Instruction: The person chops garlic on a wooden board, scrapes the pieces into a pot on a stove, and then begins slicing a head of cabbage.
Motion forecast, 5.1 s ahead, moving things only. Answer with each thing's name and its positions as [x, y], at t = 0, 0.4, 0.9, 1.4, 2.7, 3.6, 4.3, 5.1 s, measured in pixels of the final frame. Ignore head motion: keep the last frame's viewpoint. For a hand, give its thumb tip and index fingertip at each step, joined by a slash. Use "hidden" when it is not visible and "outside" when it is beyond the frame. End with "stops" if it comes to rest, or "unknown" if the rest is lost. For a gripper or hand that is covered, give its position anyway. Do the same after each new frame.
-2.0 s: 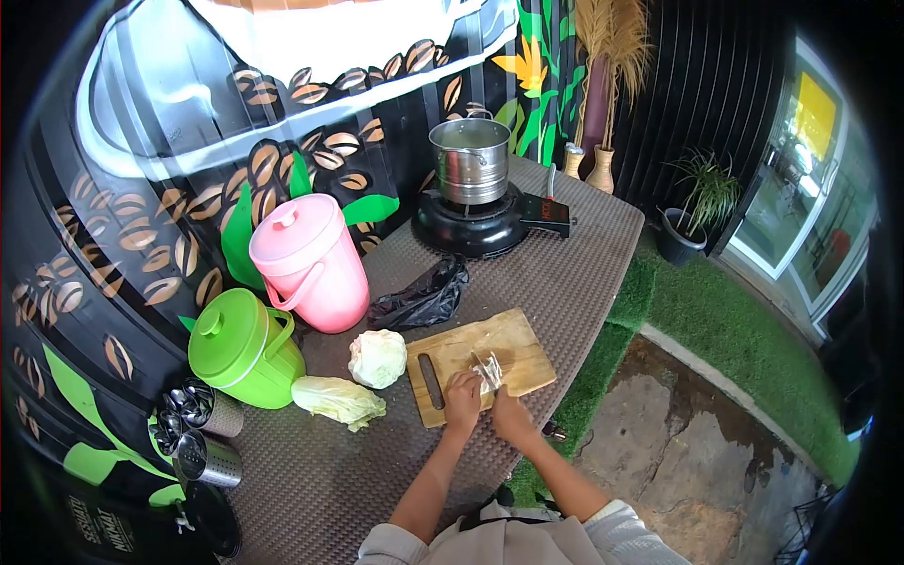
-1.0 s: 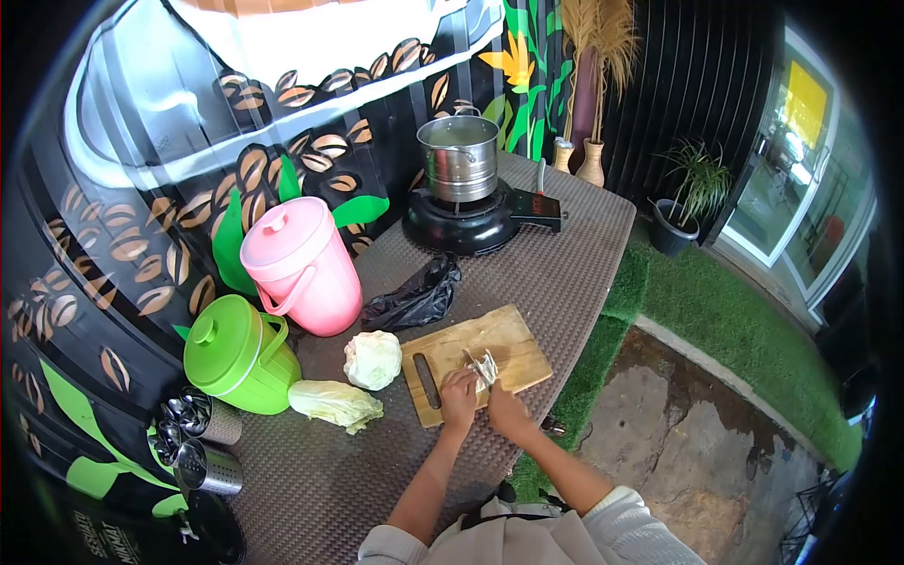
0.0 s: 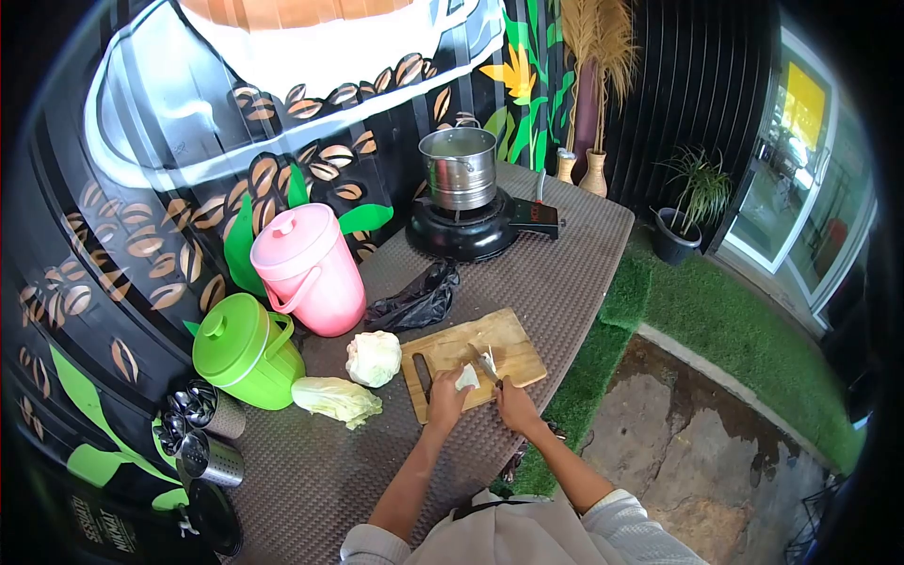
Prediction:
left hand: [471, 389]/[461, 368] [471, 373]/[461, 366] [458, 376]/[443, 359] [458, 375]/[446, 360] [485, 376]/[481, 364] stops

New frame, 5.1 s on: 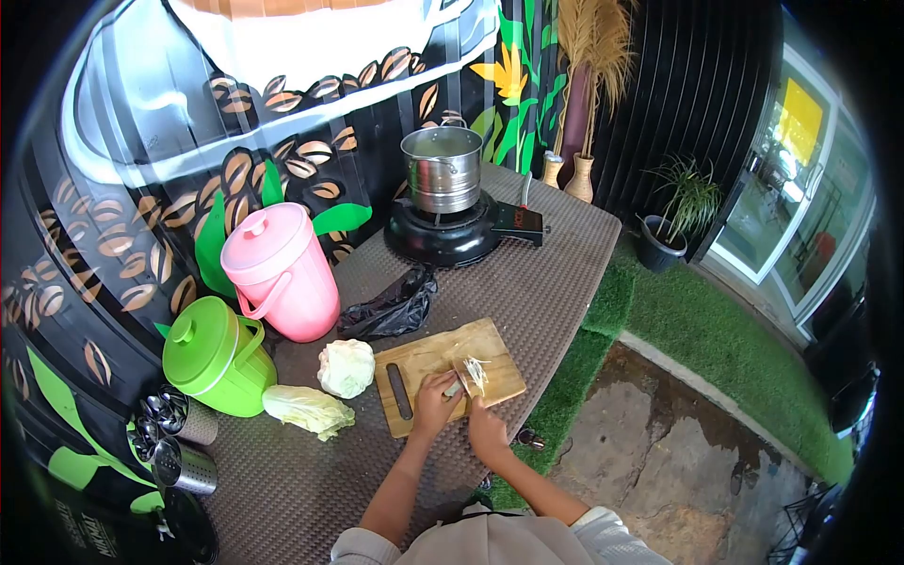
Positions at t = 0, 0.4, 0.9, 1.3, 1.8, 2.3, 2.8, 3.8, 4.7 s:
right hand: [476, 415]/[479, 407] [477, 406]/[479, 399] [484, 398]/[486, 388] [476, 399]/[482, 392] [476, 403]/[480, 391] [475, 401]/[480, 393] [475, 414]/[481, 403] [477, 408]/[479, 396] [472, 407]/[477, 397]

